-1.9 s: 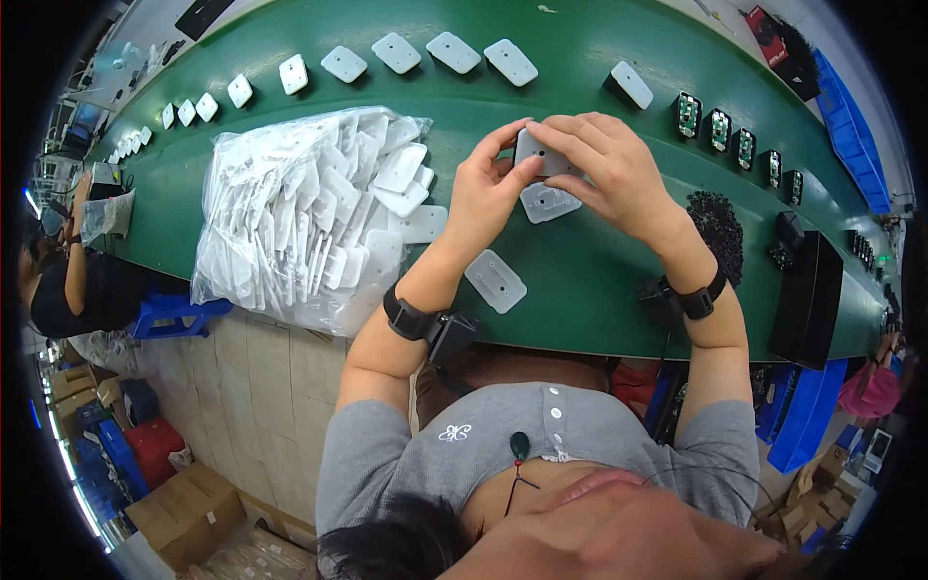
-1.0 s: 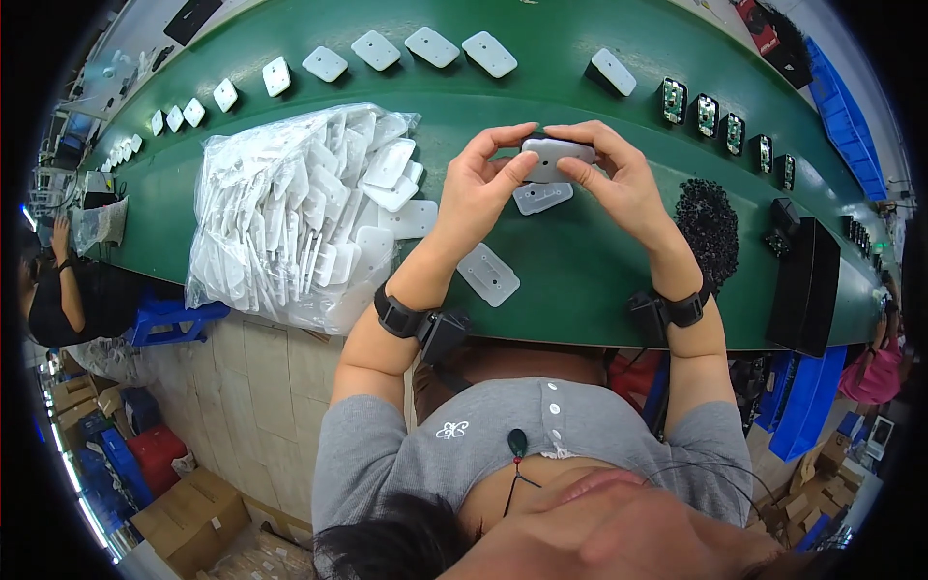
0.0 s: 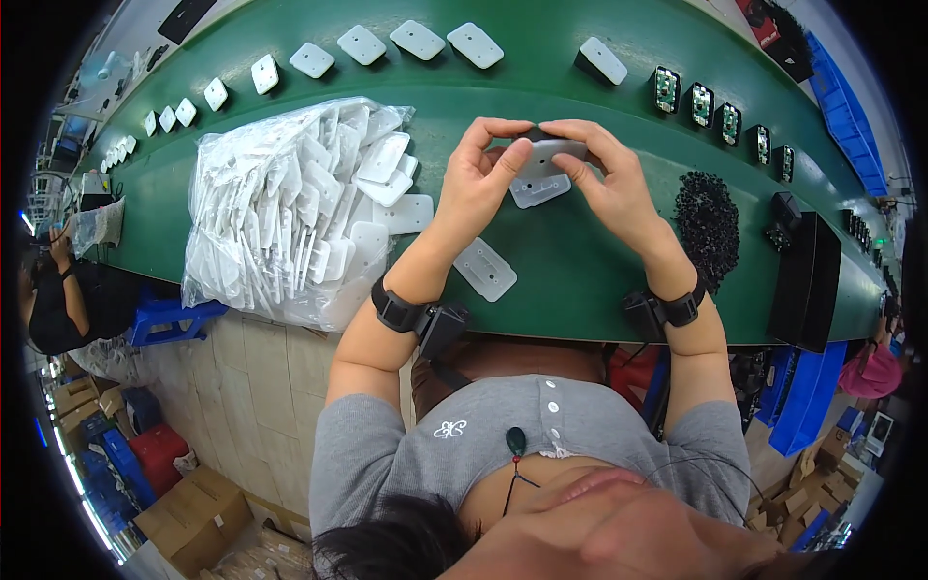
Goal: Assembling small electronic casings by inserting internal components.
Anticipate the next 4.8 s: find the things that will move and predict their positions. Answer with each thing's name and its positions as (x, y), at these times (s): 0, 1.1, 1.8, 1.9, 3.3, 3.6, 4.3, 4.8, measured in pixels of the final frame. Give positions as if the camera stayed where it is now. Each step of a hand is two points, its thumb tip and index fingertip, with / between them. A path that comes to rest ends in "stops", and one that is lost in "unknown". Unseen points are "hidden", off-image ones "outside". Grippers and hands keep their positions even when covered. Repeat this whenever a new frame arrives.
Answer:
black plastic casing: (548, 144) (580, 232) stops
white plastic cover: (548, 158) hidden (597, 231) stops
white plastic cover: (539, 188) (531, 175) (533, 158) (533, 158) (603, 145) (592, 144) (567, 142) (571, 140)
left hand: (533, 150)/(526, 125) (533, 195)/(529, 154) (519, 165)/(522, 136) (520, 165)/(524, 137) (587, 162)/(594, 148) (580, 164)/(582, 152) (557, 165)/(558, 151) (562, 160)/(565, 152)
right hand: (561, 160)/(550, 126) (579, 253)/(585, 201) (674, 164)/(683, 165) (675, 165)/(684, 166) (604, 142)/(606, 124) (601, 152)/(601, 144) (580, 163)/(586, 164) (577, 156)/(584, 157)

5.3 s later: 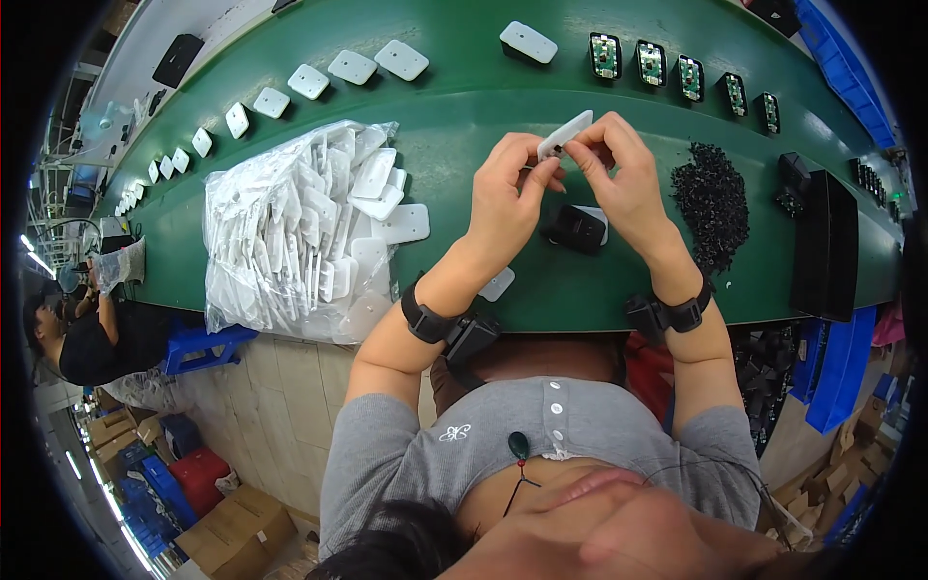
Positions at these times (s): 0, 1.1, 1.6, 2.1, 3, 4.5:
black plastic casing: (576, 228) (576, 228) (576, 228) (576, 228) (576, 228) (599, 236)
white plastic cover: (566, 135) (512, 142) (512, 149) (539, 152) (545, 125) (553, 47)
black casing with circuit board: (605, 55) (605, 55) (600, 77) (557, 133) (536, 111) (548, 59)
small black insert: (558, 148) (509, 136) hidden hidden hidden hidden
left hand: (551, 157)/(554, 149) (492, 117)/(496, 121) (532, 168)/(501, 127) (518, 157)/(527, 119) (537, 141)/(522, 121) (592, 253)/(597, 212)
right hand: (568, 146)/(580, 149) (560, 85)/(579, 68) (595, 74)/(608, 54) (589, 146)/(580, 111) (557, 128)/(552, 92) (666, 191)/(665, 171)

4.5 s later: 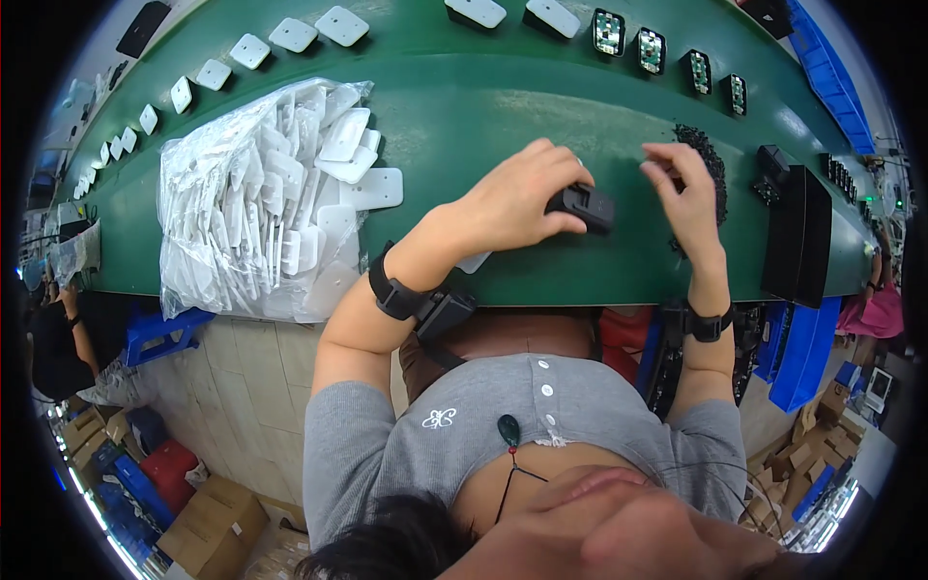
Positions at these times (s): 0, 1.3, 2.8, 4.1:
black plastic casing: (583, 207) (576, 239) stops
white plastic cover: hidden (560, 153) (525, 110) (557, 109)
left hand: (574, 225)/(581, 183) (544, 150)/(561, 132) (514, 126)/(518, 121) (537, 119)/(543, 117)
right hand: (648, 167)/(648, 148) (674, 165)/(675, 159) (525, 133)/(543, 128) (561, 117)/(571, 119)

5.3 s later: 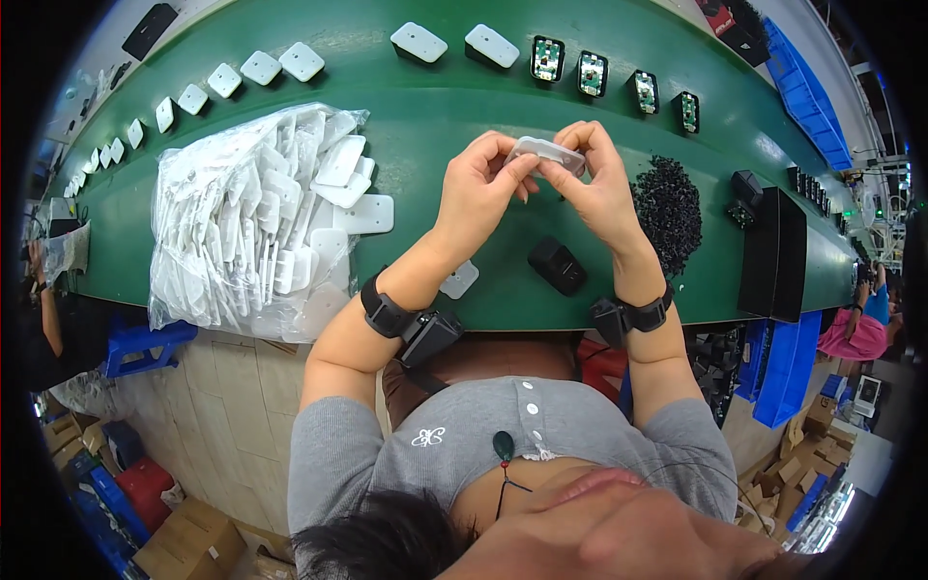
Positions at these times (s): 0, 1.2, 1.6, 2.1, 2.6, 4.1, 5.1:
white plastic cover: (547, 155) (512, 145) (508, 160) (509, 140) (510, 121) (499, 27) (499, 27)
black casing with circuit board: (547, 58) (568, 126) (515, 143) (521, 140) (506, 107) (491, 38) (491, 38)
left hand: (528, 151)/(530, 158) (487, 155)/(507, 124) (478, 158)/(499, 126) (491, 165)/(498, 126) (505, 133)/(490, 112) (525, 165)/(519, 154) (449, 166)/(443, 141)
right hand: (541, 164)/(561, 148) (584, 145)/(583, 113) (545, 152)/(529, 120) (544, 147)/(524, 120) (526, 122)/(520, 85) (580, 201)/(583, 193) (559, 155)/(557, 147)

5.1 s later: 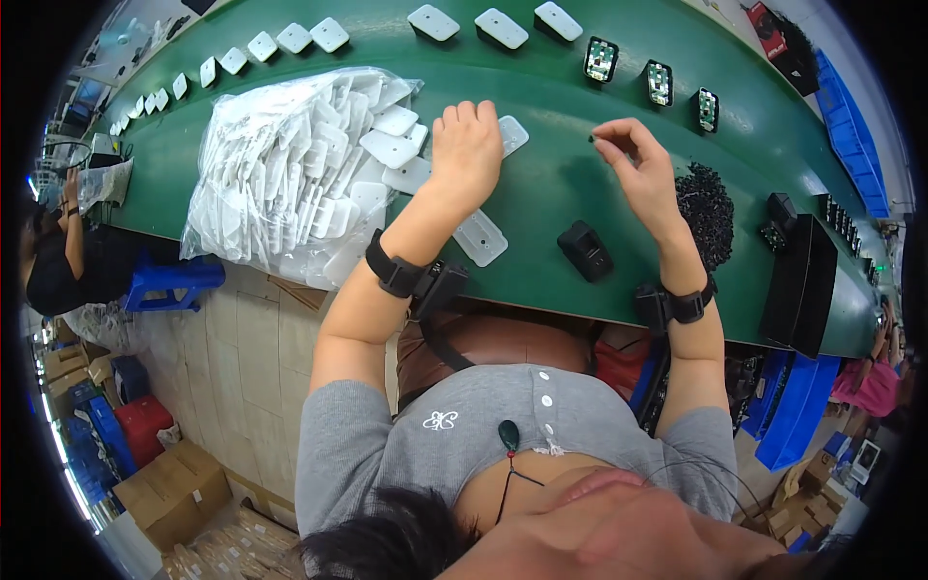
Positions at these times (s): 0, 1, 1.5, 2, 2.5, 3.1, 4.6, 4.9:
black casing with circuit board: (600, 59) (600, 59) (600, 59) (600, 59) (600, 59) (581, 62) (560, 133) (566, 132)
white plastic cover: (506, 138) (573, 132) (583, 135) (578, 136) (590, 142) (541, 146) hidden hidden
small black insert: (592, 139) (582, 142) (576, 144) (575, 142) (579, 141) (540, 140) hidden hidden
left hand: (494, 144)/(491, 119) (565, 149)/(576, 144) (565, 149)/(571, 141) (566, 143)/(564, 147) (562, 134)/(568, 145) (551, 147)/(525, 123) (522, 150)/(548, 125) (540, 144)/(554, 115)
right hand: (600, 144)/(599, 137) (585, 151)/(591, 143) (587, 148)/(593, 149) (596, 145)/(614, 139) (586, 152)/(599, 149) (579, 54)/(597, 32) (577, 159)/(570, 123) (581, 145)/(573, 111)

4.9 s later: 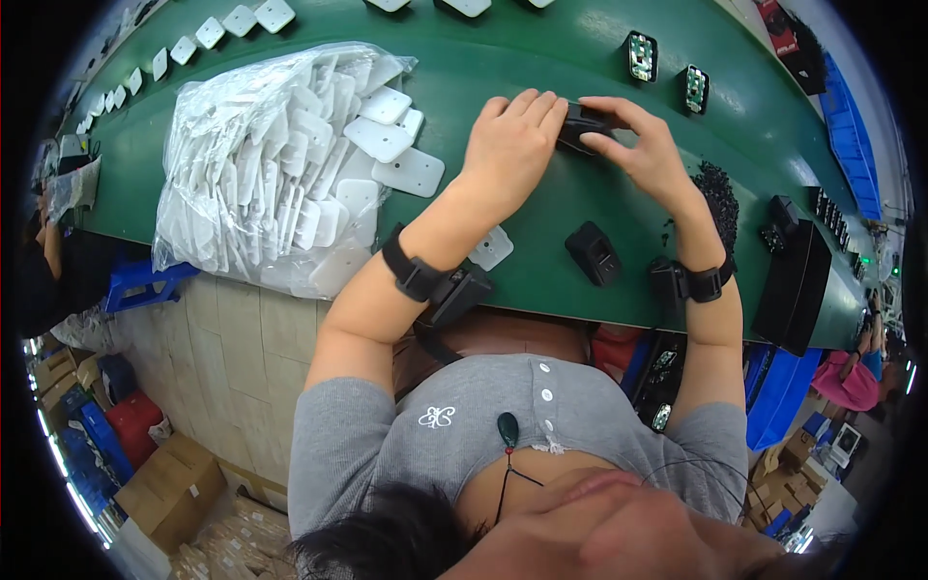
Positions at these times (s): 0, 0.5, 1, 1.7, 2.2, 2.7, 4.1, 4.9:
black casing with circuit board: (581, 126) (550, 41) (550, 26) (547, 24) stops
white plastic cover: hidden (560, 48) (560, 17) (555, 11) stops
white plastic cover: (377, 139) (377, 139) (377, 139) (523, 28) (560, 87) (568, 128) (581, 136) (591, 126)
left hand: (548, 133)/(565, 103) (552, 92)/(537, 72) (561, 96)/(546, 79) (574, 108)/(566, 80) (556, 96)/(562, 91) (560, 119)/(561, 104) (576, 139)/(585, 132) (573, 126)/(571, 128)
right hand: (592, 137)/(586, 99) (571, 51)/(572, 23) (556, 10)/outside (550, 60)/(555, 55) (709, 149)/(711, 141) (704, 172)/(710, 172) (597, 135)/(597, 134) (593, 137)/(608, 135)

